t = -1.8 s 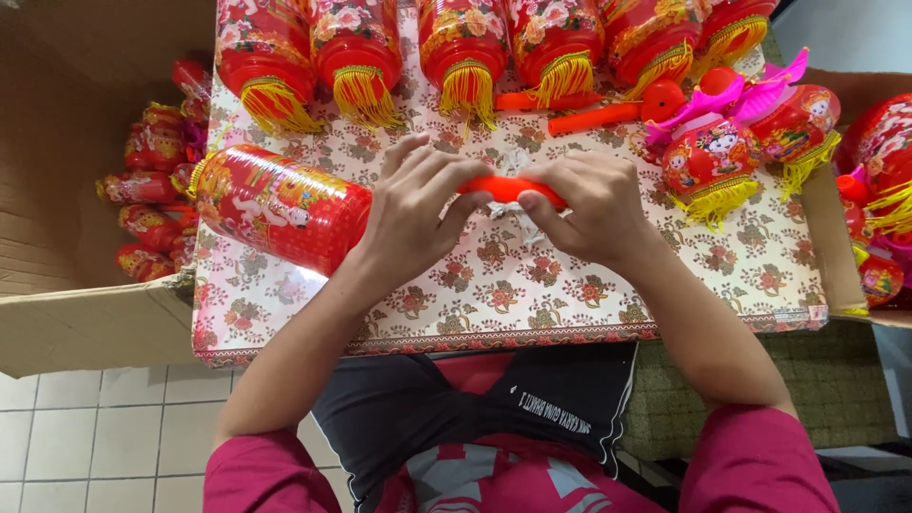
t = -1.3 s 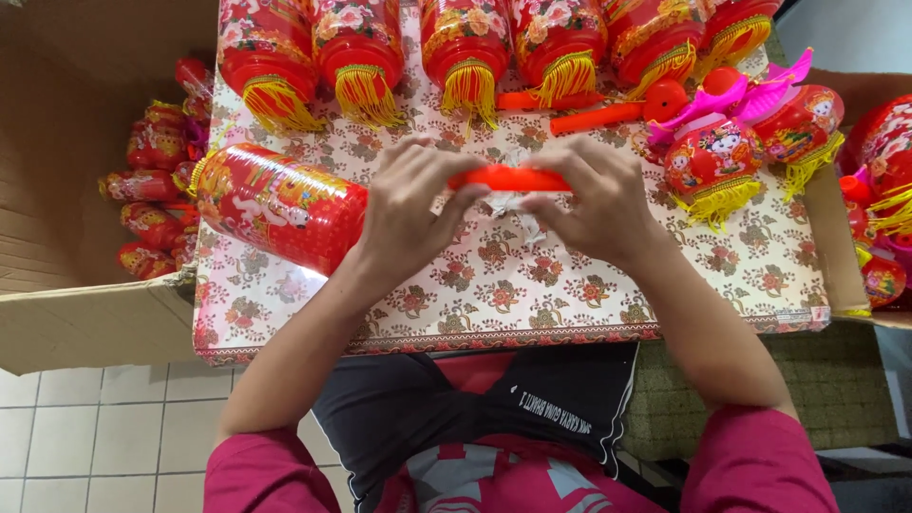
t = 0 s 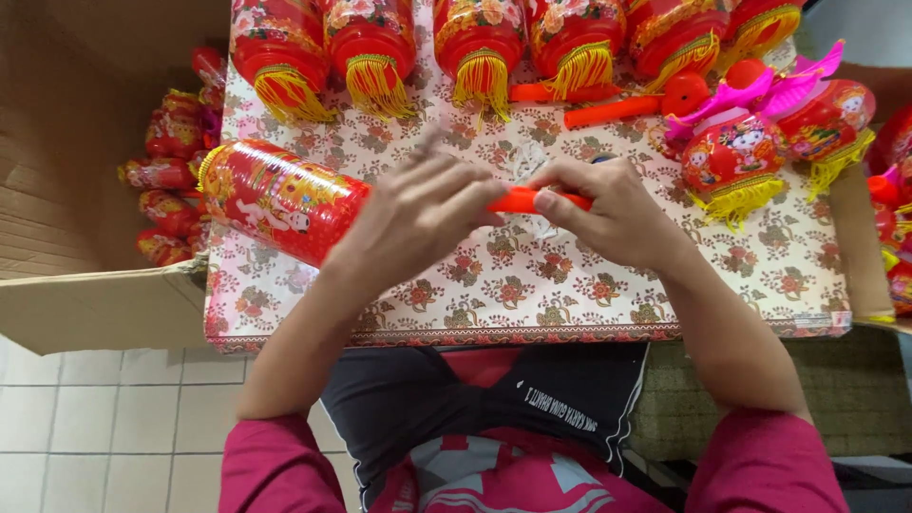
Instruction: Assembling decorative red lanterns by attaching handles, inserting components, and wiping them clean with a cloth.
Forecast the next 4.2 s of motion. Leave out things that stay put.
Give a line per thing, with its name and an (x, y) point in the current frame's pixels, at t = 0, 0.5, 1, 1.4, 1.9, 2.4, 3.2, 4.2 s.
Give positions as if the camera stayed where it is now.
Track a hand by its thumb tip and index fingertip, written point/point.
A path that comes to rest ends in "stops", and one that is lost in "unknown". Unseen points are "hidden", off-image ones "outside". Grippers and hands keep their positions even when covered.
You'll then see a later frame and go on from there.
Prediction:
large red lantern with yellow tassel: (282, 202) (321, 197) (451, 168) (450, 180) (417, 185) (443, 184) (436, 157) (492, 196)
red-orange plastic lantern handle: (522, 201) (536, 142) (555, 128) (532, 137) hidden hidden (369, 83) (452, 76)
crumpled white cloth: (533, 168) (533, 168) (533, 168) (533, 168) (501, 193) (539, 187) (430, 275) (481, 205)
left hand: (508, 219)/(505, 195) (366, 279)/(353, 147) (385, 98)/(434, 123) (364, 105)/(463, 105) (324, 114)/(440, 104) (357, 119)/(477, 115) (364, 116)/(462, 100) (493, 210)/(500, 116)
right hand: (536, 198)/(523, 196) (557, 154)/(544, 133) (544, 153)/(558, 127) (533, 157)/(548, 111) (523, 178)/(510, 149) (600, 148)/(592, 172) (468, 240)/(439, 243) (486, 187)/(608, 72)

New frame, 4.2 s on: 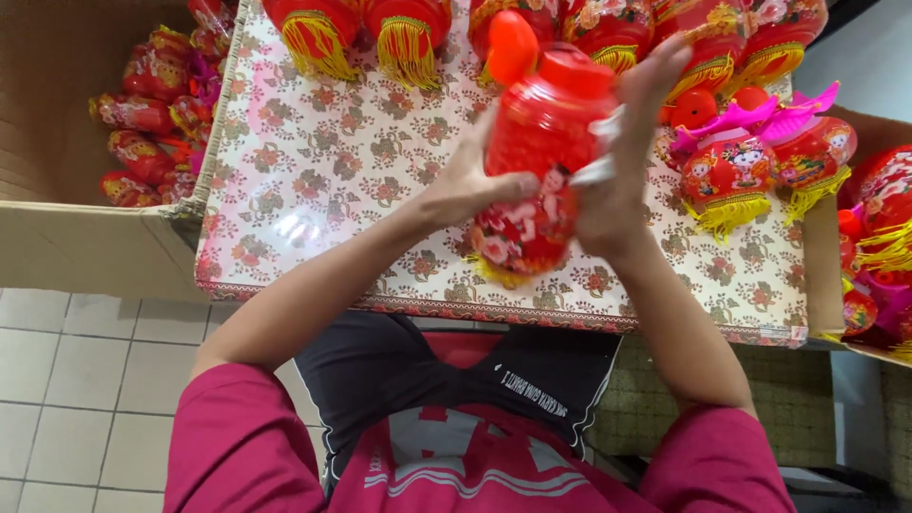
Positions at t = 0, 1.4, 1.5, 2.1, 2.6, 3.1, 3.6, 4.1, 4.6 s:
large red lantern with yellow tassel: (542, 168) (556, 188) (547, 185) (546, 177) (529, 166) (534, 151) (546, 163) (564, 162) (525, 117)
red-orange plastic lantern handle: (510, 50) (549, 67) (547, 65) (544, 56) (525, 47) (521, 34) (544, 39) (549, 42) hidden
crumpled white cloth: (598, 150) (657, 147) (646, 143) (613, 133) (553, 187) (538, 202) (625, 150) (652, 135) (497, 263)
left hand: (535, 183)/(541, 100) (513, 181)/(539, 115) (516, 174)/(548, 131) (533, 165)/(529, 91) (521, 156)/(511, 82) (519, 144)/(506, 67) (528, 151)/(526, 74) (518, 149)/(528, 90) (480, 112)/(516, 121)
right hand: (521, 164)/(666, 68) (666, 155)/(660, 84) (656, 161)/(652, 81) (600, 163)/(661, 63) (539, 215)/(533, 118) (513, 216)/(520, 160) (610, 162)/(664, 76) (647, 155)/(680, 60) (494, 228)/(462, 211)

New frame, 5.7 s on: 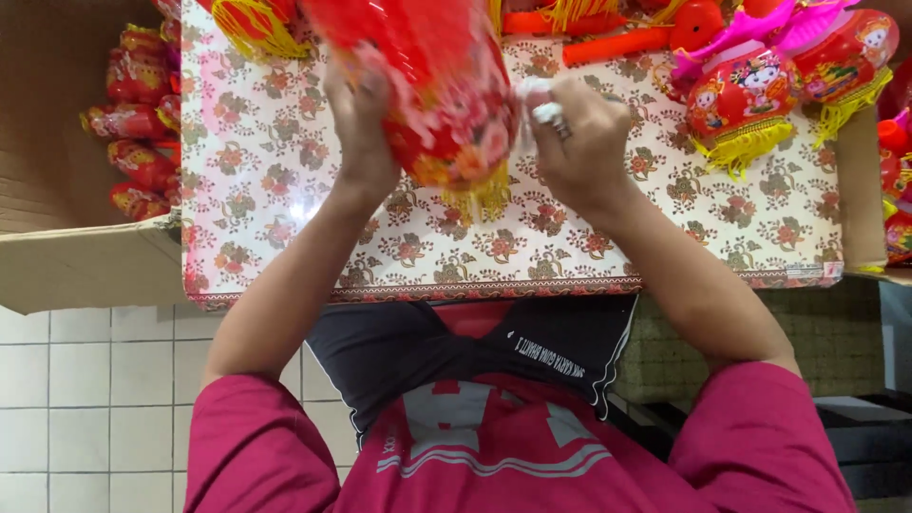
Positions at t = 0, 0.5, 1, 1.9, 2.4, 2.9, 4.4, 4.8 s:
large red lantern with yellow tassel: (425, 78) (421, 78) (426, 84) (815, 192) outside outside hidden hidden
crumpled white cloth: (539, 111) (524, 109) (564, 170) stops
large red lantern with yellow tassel: hidden hidden hidden hidden hidden hidden outside (408, 30)
red-orange plastic lantern handle: hidden hidden hidden hidden hidden hidden outside (658, 101)
left hand: (372, 64)/(376, 25) (371, 77)/(348, 8) (367, 77)/(308, 0) unknown
right hand: (532, 91)/(525, 96) (538, 83)/(523, 45) (593, 109)/(595, 74) unknown

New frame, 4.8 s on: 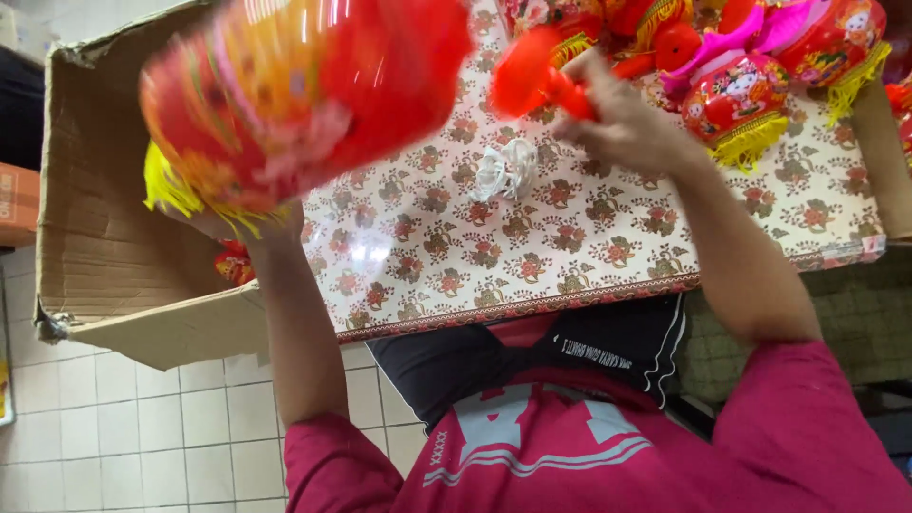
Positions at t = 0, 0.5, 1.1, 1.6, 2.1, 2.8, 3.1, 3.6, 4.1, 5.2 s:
large red lantern with yellow tassel: (306, 100) (364, 179) (344, 173) stops
red-orange plastic lantern handle: (563, 93) (566, 109) (522, 137) (521, 143) (501, 179) (502, 163) (514, 138) (500, 162) (494, 162) (491, 162)
left hand: (183, 169)/(209, 140) (281, 208)/(288, 165) (503, 179)/(484, 139) (495, 143)/(494, 134) (487, 179)/(476, 165) (499, 191)/(477, 133) (477, 165)/(449, 113) (495, 176)/(480, 144) (485, 162)/(475, 148) (484, 160)/(471, 158)
right hand: (558, 123)/(551, 98) (576, 116)/(576, 98) (530, 144)/(522, 130) (531, 148)/(543, 157) (514, 179)/(521, 181) (516, 166)/(503, 152) (524, 145)/(520, 130) (503, 163)/(513, 146) (501, 170)/(503, 145) (492, 172)/(490, 137)

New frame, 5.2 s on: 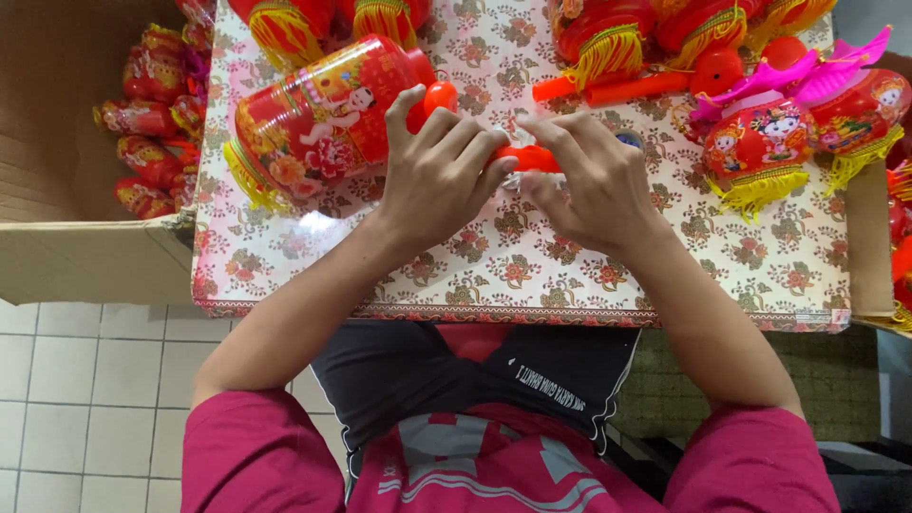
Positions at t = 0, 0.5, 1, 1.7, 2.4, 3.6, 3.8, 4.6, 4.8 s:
red-orange plastic lantern handle: (522, 158) (518, 160) (488, 147) (509, 158) (519, 156) (502, 155) (508, 157) (523, 159) (514, 156)
red-orange plastic battery tube: hidden hidden (557, 139) (525, 146) (540, 148) (515, 156) (521, 161) (543, 155) (537, 151)
blue and white battery: hidden hidden hidden (616, 150) (612, 92) hidden hidden hidden hidden
blue and white battery: hidden hidden hidden (622, 153) (622, 153) (621, 155) (623, 152) (571, 147) (558, 145)
left hand: (518, 153)/(499, 147) (514, 150)/(496, 150) (492, 153)/(501, 141) (522, 171)/(505, 145) (521, 174)/(515, 143) (513, 160)/(510, 141) (518, 164)/(515, 142) (523, 176)/(525, 136) (520, 177)/(523, 134)
right hand: (520, 171)/(526, 128) (514, 167)/(534, 150) (538, 157)/(557, 122) (623, 153)/(619, 130) (626, 93)/(646, 90) (603, 185)/(610, 143) (606, 165)/(610, 146) (567, 158)/(567, 121) (530, 178)/(538, 125)

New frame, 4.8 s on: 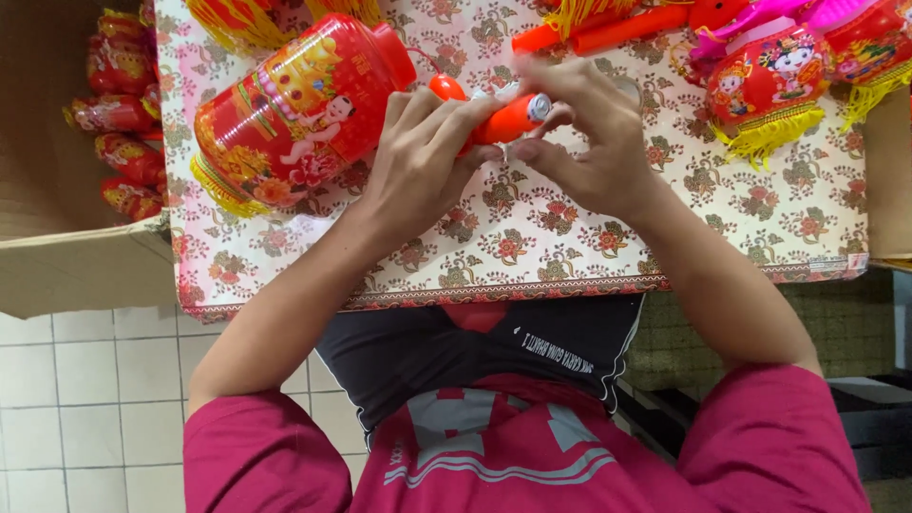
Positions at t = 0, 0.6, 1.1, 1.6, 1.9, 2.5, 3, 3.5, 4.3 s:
red-orange plastic lantern handle: (492, 125) (459, 124) (472, 112) (488, 120) (491, 131) (500, 129) (511, 135) (504, 129) (491, 127)
red-orange plastic battery tube: (516, 117) (565, 95) (534, 110) (541, 112) (537, 118) (529, 129) (541, 138) (536, 132) hidden
blue and white battery: (539, 108) (559, 69) (495, 109) hidden hidden hidden hidden hidden hidden
left hand: (501, 148)/(499, 99) (474, 149)/(458, 125) (479, 119)/(480, 72) (478, 132)/(482, 98) (483, 140)/(491, 115) (481, 137)/(490, 109) (485, 139)/(495, 114) (485, 139)/(490, 109) (492, 139)/(495, 107)
right hand: (510, 149)/(514, 88) (580, 88)/(549, 78) (513, 124)/(511, 89) (501, 114)/(508, 109) (510, 135)/(504, 103) (497, 144)/(518, 112) (501, 152)/(522, 111) (497, 161)/(514, 109) (498, 141)/(502, 109)

